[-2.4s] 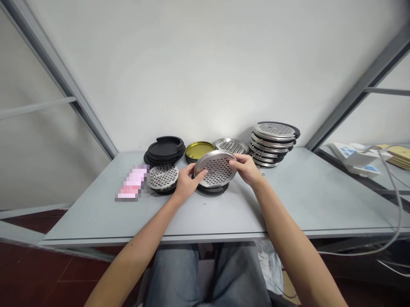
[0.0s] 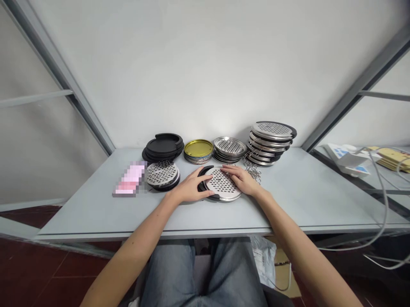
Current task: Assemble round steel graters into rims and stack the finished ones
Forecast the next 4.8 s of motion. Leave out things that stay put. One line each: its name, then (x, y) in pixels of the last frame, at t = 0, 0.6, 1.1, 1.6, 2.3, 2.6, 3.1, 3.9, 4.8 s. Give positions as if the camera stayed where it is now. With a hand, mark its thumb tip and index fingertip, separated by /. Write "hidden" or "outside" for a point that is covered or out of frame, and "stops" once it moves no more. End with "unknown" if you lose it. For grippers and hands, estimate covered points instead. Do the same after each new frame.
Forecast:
round perforated steel grater: (222, 183) (221, 184) (219, 180) (218, 179) (216, 180) (215, 179) (214, 179) (215, 180) (214, 175)
left hand: (213, 194)/(213, 176) (214, 200)/(212, 174) (214, 195)/(211, 173) (213, 194)/(207, 170) (212, 195)/(206, 166) (212, 195)/(203, 161) (213, 196)/(200, 159) (212, 200)/(206, 167) (213, 192)/(205, 166)
right hand: (232, 175)/(220, 169) (229, 175)/(217, 170) (230, 169)/(225, 163) (229, 193)/(223, 171) (228, 195)/(221, 172) (227, 195)/(220, 173) (226, 195)/(219, 173) (227, 195)/(222, 167) (226, 189)/(222, 169)

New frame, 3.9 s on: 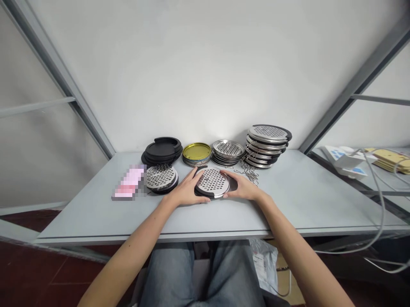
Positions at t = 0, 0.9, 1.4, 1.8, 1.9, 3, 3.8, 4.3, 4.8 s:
round perforated steel grater: (212, 182) (211, 178) (211, 175) (213, 165) (213, 164) (216, 180) (214, 180) (215, 174) (219, 161)
black plastic rim base: (210, 184) (209, 181) (210, 178) (211, 174) (212, 174) (212, 183) (212, 183) (212, 176) (215, 171)
left hand: (209, 203)/(204, 171) (210, 195)/(203, 169) (208, 186)/(205, 171) unknown
right hand: (224, 198)/(220, 170) (223, 191)/(220, 172) (224, 189)/(224, 165) (229, 174)/(229, 167) (229, 174)/(229, 167) (225, 189)/(220, 171) (226, 183)/(220, 172) (227, 177)/(226, 169) (229, 172)/(228, 171)

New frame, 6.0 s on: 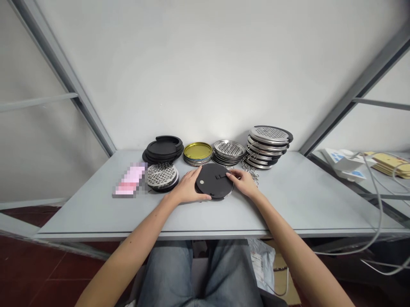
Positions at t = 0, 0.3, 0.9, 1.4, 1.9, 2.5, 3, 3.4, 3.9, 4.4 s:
black plastic rim base: (215, 181) (214, 182) (214, 183) (215, 183) (214, 177) (217, 172) stops
left hand: (210, 199)/(203, 166) (210, 199)/(203, 167) (210, 199)/(205, 169) (209, 195)/(206, 171) (211, 186)/(206, 174) (210, 187)/(201, 163) (208, 192)/(200, 163) stops

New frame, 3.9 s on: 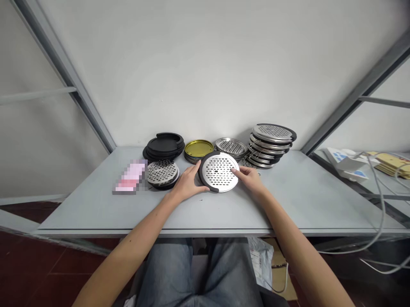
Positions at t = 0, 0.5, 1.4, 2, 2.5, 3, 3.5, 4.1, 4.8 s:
left hand: (209, 189)/(201, 160) (208, 188)/(202, 158) (209, 187)/(203, 158) (209, 189)/(202, 159) (209, 190)/(201, 161) (209, 188)/(200, 159) (205, 176)/(199, 159) (204, 173)/(198, 158) (199, 183)/(208, 177)
right hand: (232, 170)/(229, 169) (232, 169)/(228, 171) (233, 169)/(228, 169) (234, 168)/(229, 169) (235, 167)/(230, 171) (235, 167)/(229, 169) (233, 169)/(227, 167) (233, 170)/(228, 170) (233, 179)/(225, 168)

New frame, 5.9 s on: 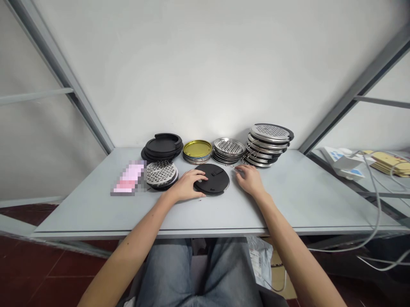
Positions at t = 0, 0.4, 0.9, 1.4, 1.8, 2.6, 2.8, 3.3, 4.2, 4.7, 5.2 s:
small metal clip: hidden hidden hidden hidden hidden (224, 173) (215, 179) (212, 181) (203, 177) stops
left hand: (205, 196)/(209, 180) (205, 196)/(209, 181) (205, 196)/(209, 180) (205, 196)/(209, 180) (205, 196)/(209, 180) (207, 180)/(208, 176) (210, 183)/(211, 178) (209, 182)/(212, 182) (203, 177)/(203, 178) stops
right hand: (237, 173)/(234, 169) (238, 175)/(234, 169) (235, 173)/(236, 172) (237, 173)/(234, 173) (237, 174)/(235, 174) (229, 173)/(225, 172) (221, 178)/(218, 176) (220, 180)/(217, 179) (236, 173)/(231, 170) (236, 173)/(234, 173) (235, 169)/(234, 166)

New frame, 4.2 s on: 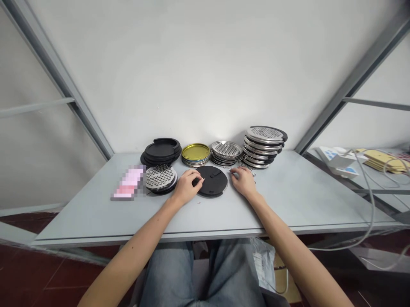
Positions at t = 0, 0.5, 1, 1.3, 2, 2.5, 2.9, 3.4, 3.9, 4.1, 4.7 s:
right hand: (234, 175)/(230, 172) (235, 175)/(232, 175) (233, 171)/(231, 168) (232, 168)/(231, 168) (232, 167)/(232, 164) (233, 165)/(229, 167) (235, 167)/(229, 165) (231, 169)/(227, 165) (234, 173)/(231, 172) (241, 172)/(238, 169) (252, 175)/(246, 169)

